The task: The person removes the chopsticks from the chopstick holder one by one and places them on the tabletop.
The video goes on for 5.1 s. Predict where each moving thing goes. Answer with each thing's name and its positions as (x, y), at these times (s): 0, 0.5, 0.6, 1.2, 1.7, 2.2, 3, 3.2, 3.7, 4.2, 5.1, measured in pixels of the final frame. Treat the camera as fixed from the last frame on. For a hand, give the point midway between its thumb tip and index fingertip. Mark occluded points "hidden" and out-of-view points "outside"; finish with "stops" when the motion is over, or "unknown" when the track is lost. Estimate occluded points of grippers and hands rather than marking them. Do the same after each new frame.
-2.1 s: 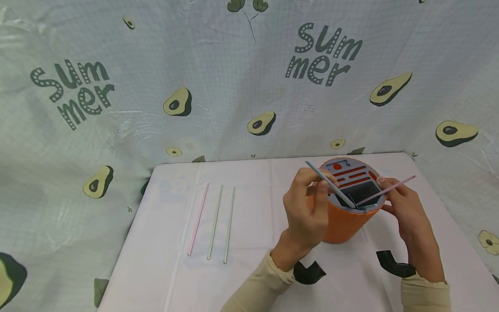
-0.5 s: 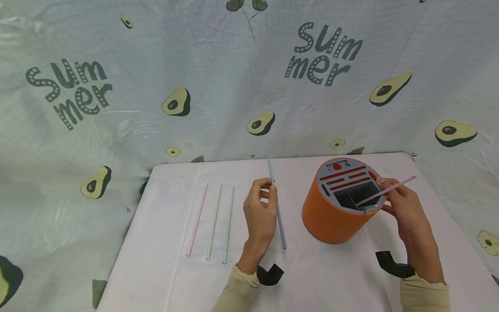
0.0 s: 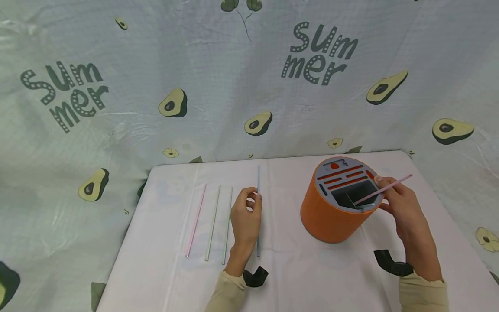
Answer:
blue chopstick: (259, 211) (246, 217) (245, 219) (244, 222) (243, 224) stops
left hand: (256, 193) (245, 197) (244, 198) (242, 202) (242, 206) (242, 206) (263, 195) (276, 194) (304, 194) (339, 204) (361, 209)

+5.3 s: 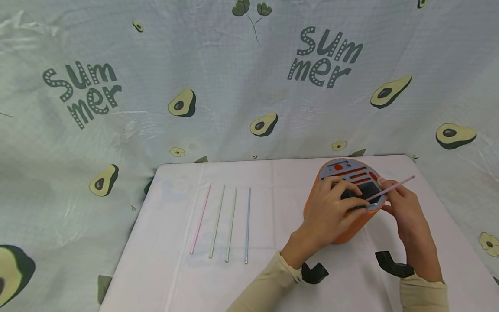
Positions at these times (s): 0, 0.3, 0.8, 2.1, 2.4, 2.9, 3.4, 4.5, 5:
blue chopstick: (366, 207) (366, 204) (362, 190) (296, 170) (286, 172) (280, 194) (269, 210) (265, 224) (265, 224)
left hand: (364, 209) (365, 206) (360, 193) (292, 164) (284, 166) (276, 175) (267, 188) (262, 201) (268, 199)

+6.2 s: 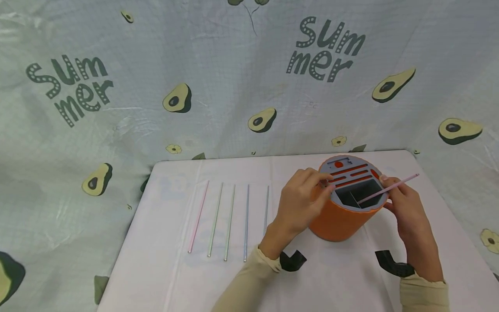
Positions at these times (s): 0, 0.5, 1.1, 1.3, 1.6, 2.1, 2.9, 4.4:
pink chopstick: (388, 188) (388, 188) (388, 188) (388, 188) (393, 187) (383, 169) (334, 156) hidden
left hand: (330, 184) (364, 191) (369, 201) (371, 202) (374, 198) (374, 179) (336, 157) unknown

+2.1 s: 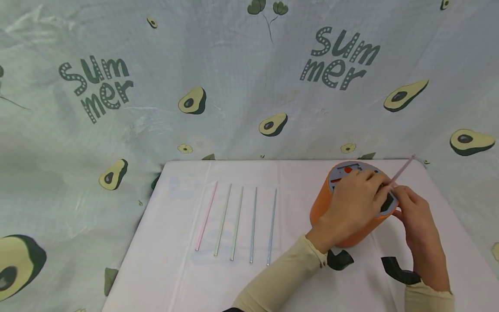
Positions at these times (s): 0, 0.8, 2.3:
pink chopstick: (396, 176) (353, 160) hidden
left hand: (385, 186) (350, 162) unknown

